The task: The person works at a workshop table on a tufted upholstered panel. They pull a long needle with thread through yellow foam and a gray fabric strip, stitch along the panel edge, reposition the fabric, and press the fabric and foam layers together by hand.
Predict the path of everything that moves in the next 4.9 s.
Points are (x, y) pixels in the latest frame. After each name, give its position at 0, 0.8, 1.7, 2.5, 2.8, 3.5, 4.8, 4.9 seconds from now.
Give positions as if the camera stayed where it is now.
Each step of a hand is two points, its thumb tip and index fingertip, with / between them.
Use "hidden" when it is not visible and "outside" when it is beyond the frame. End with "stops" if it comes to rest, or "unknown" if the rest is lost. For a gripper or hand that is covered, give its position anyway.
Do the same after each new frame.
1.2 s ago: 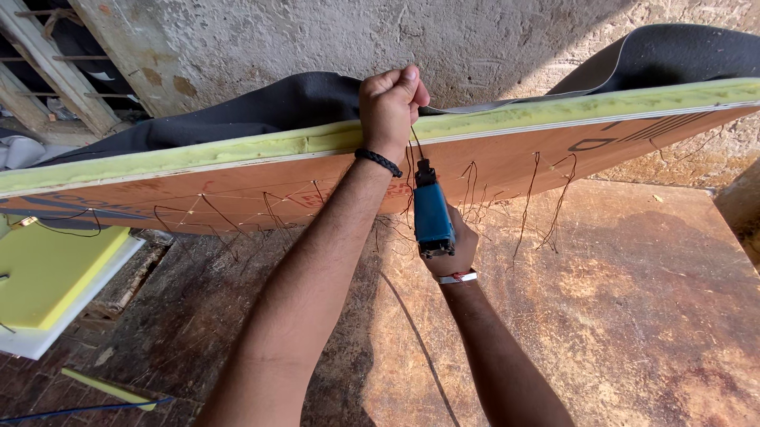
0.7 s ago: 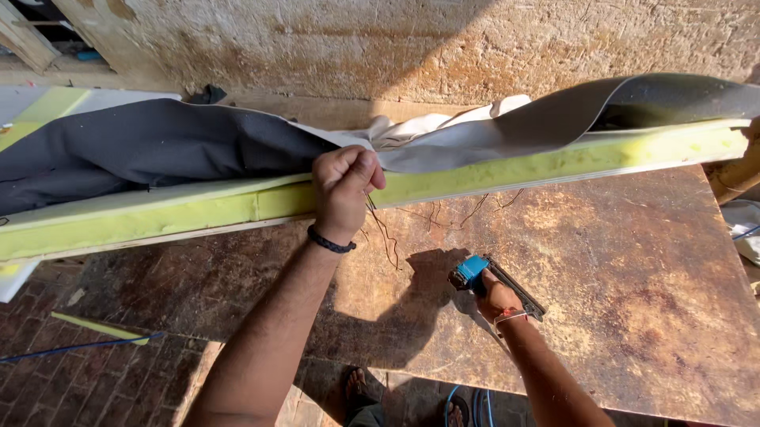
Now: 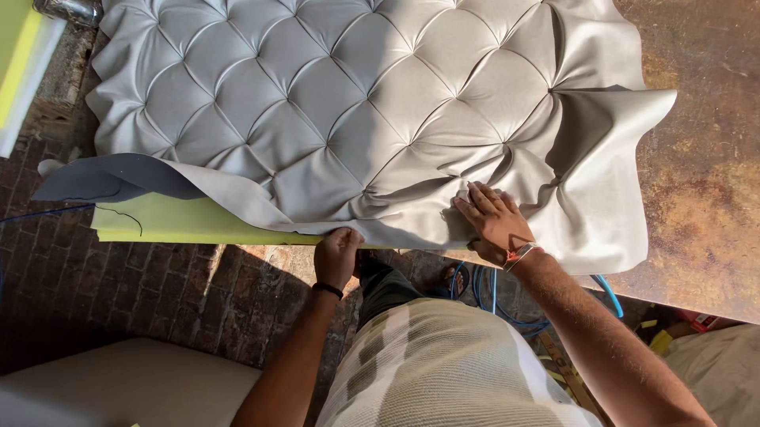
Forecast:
left hand: (361, 238)/(357, 240) (440, 218)/(441, 196) (420, 169)/(426, 166) (434, 171)/(435, 172) (479, 203)/(463, 197) (463, 189)/(454, 188) (444, 249)/(444, 200) (430, 244)/(443, 208)
right hand: (478, 245)/(457, 196) (476, 203)/(459, 182) (465, 216)/(456, 181) (478, 218)/(462, 204) (517, 226)/(510, 201) (493, 158)/(484, 154) (460, 215)/(448, 185) (454, 240)/(443, 192)

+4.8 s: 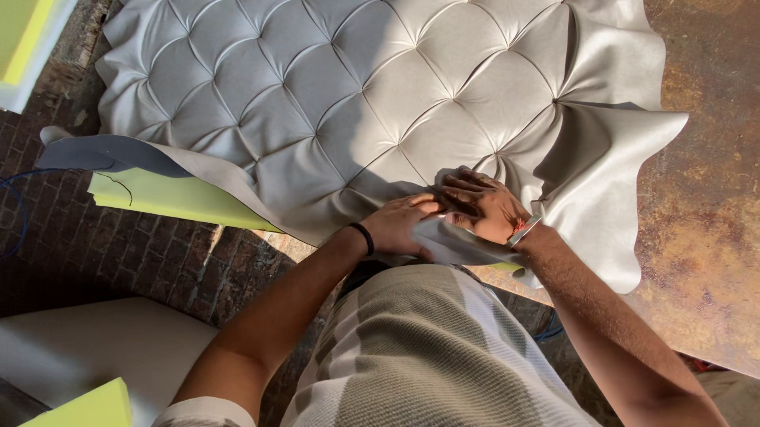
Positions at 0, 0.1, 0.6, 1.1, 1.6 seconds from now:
gray tufted upholstered panel with yellow foam: (368, 128) (366, 133) (361, 121) (361, 123) (357, 110)
left hand: (431, 255)/(436, 205) (417, 248)/(435, 213) (425, 180)/(423, 173) (425, 263)/(423, 217) (422, 228)/(432, 208)
right hand: (449, 223)/(441, 190) (441, 247)/(436, 197) (468, 185)/(448, 182) (465, 226)/(451, 206) (456, 233)/(440, 187)

